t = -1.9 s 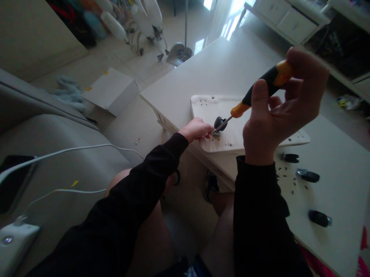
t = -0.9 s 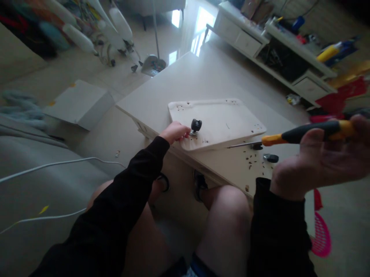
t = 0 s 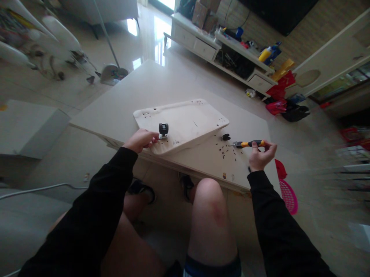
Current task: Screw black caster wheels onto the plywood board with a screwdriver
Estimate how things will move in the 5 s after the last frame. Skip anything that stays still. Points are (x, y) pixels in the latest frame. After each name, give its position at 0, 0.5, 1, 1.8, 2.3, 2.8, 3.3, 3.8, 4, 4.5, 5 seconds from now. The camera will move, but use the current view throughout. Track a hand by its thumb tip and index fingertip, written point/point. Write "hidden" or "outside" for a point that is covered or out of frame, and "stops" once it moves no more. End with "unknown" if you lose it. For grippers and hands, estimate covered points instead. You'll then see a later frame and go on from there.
yellow and black screwdriver: (249, 144) (253, 146) (245, 142) (174, 120) (173, 118) (248, 143) (261, 167) (251, 158) (238, 154) (220, 151) (225, 143)
plywood board: (182, 124) (182, 124) (182, 124) (182, 124) (182, 124) (182, 124) (181, 124) (181, 124) (183, 124) (183, 125) (169, 122)
black caster wheel: (164, 130) (164, 130) (164, 130) (164, 129) (166, 128) (238, 147) (252, 169) (244, 164) hidden hidden hidden
left hand: (161, 140)/(159, 138) (159, 140)/(157, 138) (158, 139)/(157, 140) (160, 139)/(160, 141) (163, 139)/(162, 142) (155, 127)/(156, 129) (149, 123)/(150, 124) (141, 126)/(136, 124) (145, 131)/(143, 131) (147, 135)/(147, 134) (157, 154)/(157, 154)
right hand: (253, 143)/(263, 142) (258, 145)/(268, 146) (250, 138)/(257, 127) (159, 129)/(172, 121) (165, 126)/(173, 117) (237, 146)/(247, 139) (253, 167)/(262, 164) (241, 159)/(250, 154) (229, 155)/(232, 153) (203, 136)/(204, 138) unknown

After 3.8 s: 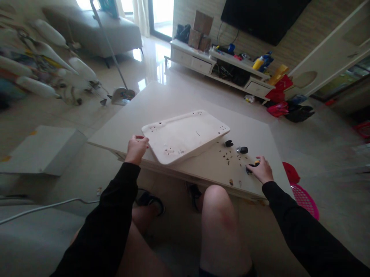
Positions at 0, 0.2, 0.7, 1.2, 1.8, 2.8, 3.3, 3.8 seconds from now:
yellow and black screwdriver: (257, 162) (242, 159) (224, 157) (227, 149) (233, 136) (218, 148) (226, 148) (207, 159)
plywood board: (185, 135) (186, 135) (185, 135) (171, 133) (182, 126) (188, 125) (196, 126) (200, 123)
left hand: (148, 140)/(144, 138) (153, 144)/(150, 144) (154, 147)/(154, 146) (164, 165)/(165, 164) (201, 151)/(204, 151) (161, 140)/(162, 145) (177, 148)/(181, 150) (183, 149)/(182, 149)
right hand: (246, 165)/(255, 158) (234, 161)/(236, 159) (206, 144)/(208, 146) unknown

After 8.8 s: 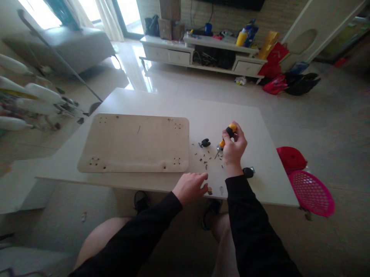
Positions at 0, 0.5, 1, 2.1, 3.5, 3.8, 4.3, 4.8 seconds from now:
yellow and black screwdriver: (227, 137) (228, 141) (240, 143) (232, 144) (214, 143) (213, 143) (212, 142) (209, 143)
black caster wheel: (205, 143) (205, 143) (205, 142) (187, 143) (176, 157) stops
left hand: (206, 185)/(207, 182) (199, 156)/(198, 151) (206, 147)/(202, 139) (189, 148)/(185, 142) (177, 162)/(173, 157) (177, 162)/(173, 153) (171, 165)/(175, 149) (169, 162)/(181, 154)
right hand: (224, 131)/(232, 122) (226, 134)/(233, 127) (239, 135)/(246, 128) (230, 136)/(237, 129) (210, 138)/(216, 132) (209, 138)/(215, 132) (207, 137)/(214, 131) (205, 138)/(211, 132)

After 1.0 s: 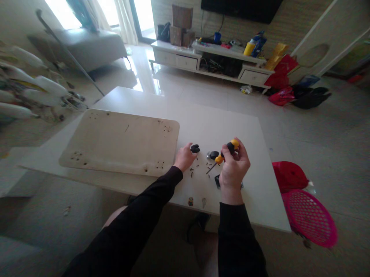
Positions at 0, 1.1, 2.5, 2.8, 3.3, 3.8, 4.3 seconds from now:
yellow and black screwdriver: (225, 153) (217, 153) (198, 151) (198, 150) (197, 149) (194, 150) (194, 150)
black caster wheel: (195, 148) (172, 148) (159, 161) (159, 161) (160, 162) (159, 162) (158, 159)
left hand: (195, 154)/(193, 144) (172, 153)/(170, 146) (161, 166)/(156, 161) (160, 166)/(157, 157) (153, 169)/(160, 152) (152, 166)/(165, 158) (155, 165)/(158, 156)
right hand: (223, 144)/(234, 138) (214, 145)/(224, 138) (193, 144)/(202, 138) (193, 144)/(202, 138) (192, 143)/(200, 138) stops

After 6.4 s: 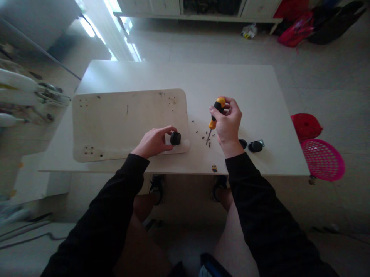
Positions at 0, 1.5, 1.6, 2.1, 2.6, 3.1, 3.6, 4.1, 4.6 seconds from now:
yellow and black screwdriver: (216, 115) (212, 113) (212, 113) (219, 109) (222, 110) (222, 109) (219, 109) (214, 107) (213, 107)
small screw: (206, 142) (197, 132) (197, 132) (192, 129) (186, 129) (184, 128) (180, 129) (177, 126) (175, 127)
left hand: (171, 146)/(176, 135) (172, 145)/(173, 131) (173, 146)/(174, 130) (174, 134)/(173, 127) (179, 136)/(182, 129) (182, 132)/(183, 130) (179, 131)/(179, 131) (174, 129)/(174, 130) (173, 129)/(173, 130)
right hand: (210, 107)/(217, 100) (209, 108)/(216, 100) (208, 108)/(217, 100) (219, 102)/(232, 93) (233, 95)/(239, 98) (235, 94)/(238, 99) (232, 94)/(237, 97) (224, 97)/(233, 94) (224, 96)/(233, 93)

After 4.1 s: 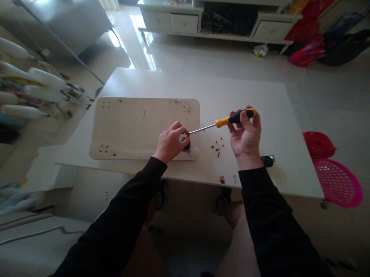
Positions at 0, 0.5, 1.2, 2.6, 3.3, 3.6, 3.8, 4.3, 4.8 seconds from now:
yellow and black screwdriver: (229, 120) (229, 120) (228, 121) (231, 122) (235, 120) stops
left hand: (187, 136)/(187, 137) (186, 136)/(185, 137) (186, 136)/(185, 137) (182, 142)/(183, 134) (184, 150)/(186, 140) stops
right hand: (241, 112)/(248, 109) (242, 111)/(249, 108) (241, 111)/(248, 112) (245, 110)/(253, 109) (252, 108)/(261, 112) stops

